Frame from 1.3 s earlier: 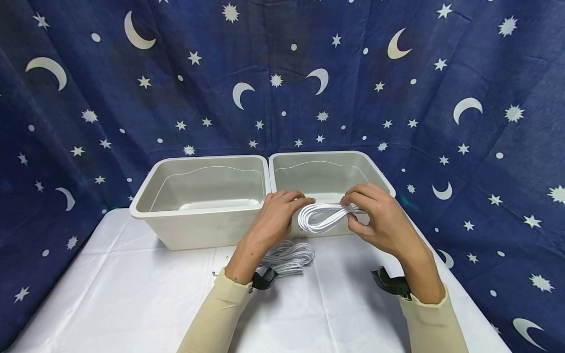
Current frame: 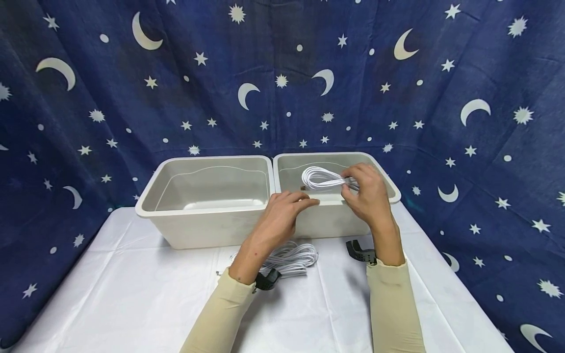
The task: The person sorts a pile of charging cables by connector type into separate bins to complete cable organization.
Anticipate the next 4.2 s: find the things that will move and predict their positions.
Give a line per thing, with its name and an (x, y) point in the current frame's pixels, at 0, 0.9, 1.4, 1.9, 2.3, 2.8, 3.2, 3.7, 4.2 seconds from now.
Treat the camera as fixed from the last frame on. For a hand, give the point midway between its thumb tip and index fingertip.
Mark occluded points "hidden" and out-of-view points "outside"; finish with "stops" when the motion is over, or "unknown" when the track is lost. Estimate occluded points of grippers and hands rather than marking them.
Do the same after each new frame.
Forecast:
right hand: (347, 181) (339, 185) (336, 189) (331, 198) (325, 216) (312, 239) (297, 255) (282, 269) (274, 275)

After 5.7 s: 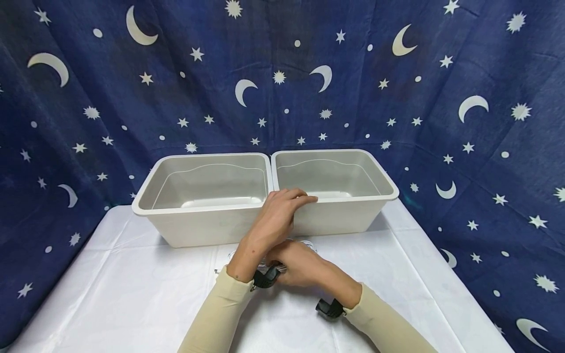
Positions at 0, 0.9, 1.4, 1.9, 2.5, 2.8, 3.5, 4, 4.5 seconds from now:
coiled white charging cable: (281, 267) (294, 252) (310, 239) (325, 223) (336, 189) (337, 174) (330, 177) (331, 191) (331, 191)
right hand: (277, 276) (303, 251) (320, 238) (336, 220) (346, 188) (347, 174) (336, 178) (333, 179) (328, 189)

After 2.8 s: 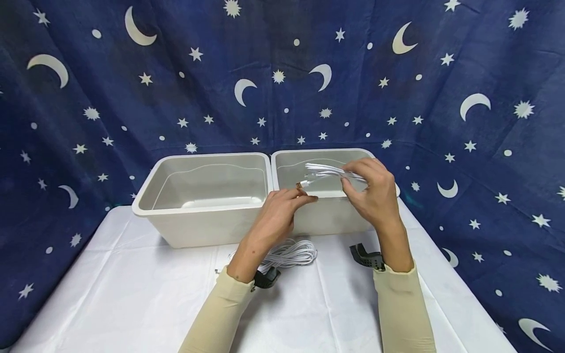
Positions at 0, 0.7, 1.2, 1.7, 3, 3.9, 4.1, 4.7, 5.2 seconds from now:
coiled white charging cable: (337, 174) (330, 177) (331, 191) stops
coiled white charging cable: (290, 254) (290, 254) (290, 254) (290, 254) (290, 254) (290, 254) (290, 254) (290, 254) (274, 262)
right hand: (347, 174) (336, 177) (333, 179) (328, 188) (312, 227) (287, 257) (286, 261) (280, 260) (279, 258)

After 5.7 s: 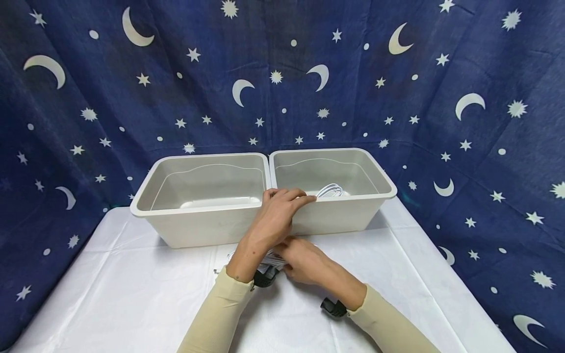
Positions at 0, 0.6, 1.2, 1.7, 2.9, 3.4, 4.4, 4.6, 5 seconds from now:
coiled white charging cable: (276, 260) (293, 254) (303, 251) (316, 239) (333, 182) (330, 174) (328, 191) stops
right hand: (283, 260) (301, 260) (314, 248) (326, 235) (344, 181) (336, 172) (328, 175) (328, 176) (324, 182)

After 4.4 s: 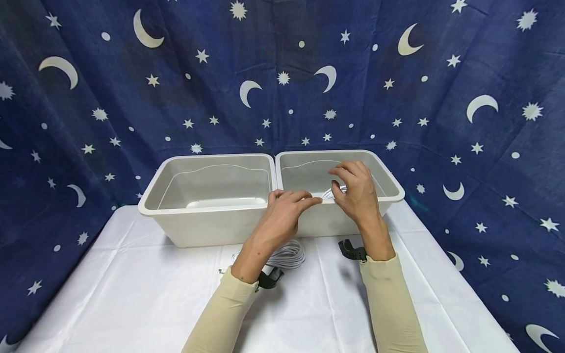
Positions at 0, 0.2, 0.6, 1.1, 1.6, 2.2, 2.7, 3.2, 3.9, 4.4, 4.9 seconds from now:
right hand: (335, 177) (334, 177) (331, 184) (329, 191) (326, 211) (314, 231) (296, 251) (280, 261) (268, 263) unknown

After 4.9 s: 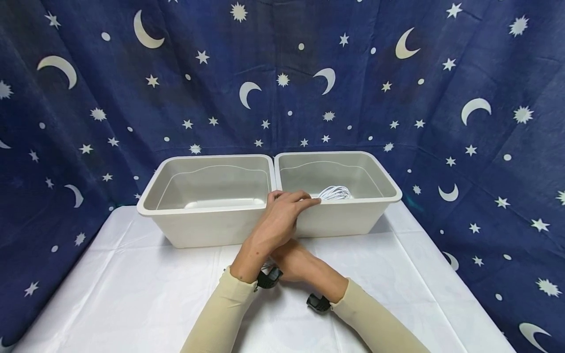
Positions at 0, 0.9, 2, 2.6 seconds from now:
coiled white charging cable: hidden (303, 253) (348, 213) (353, 186)

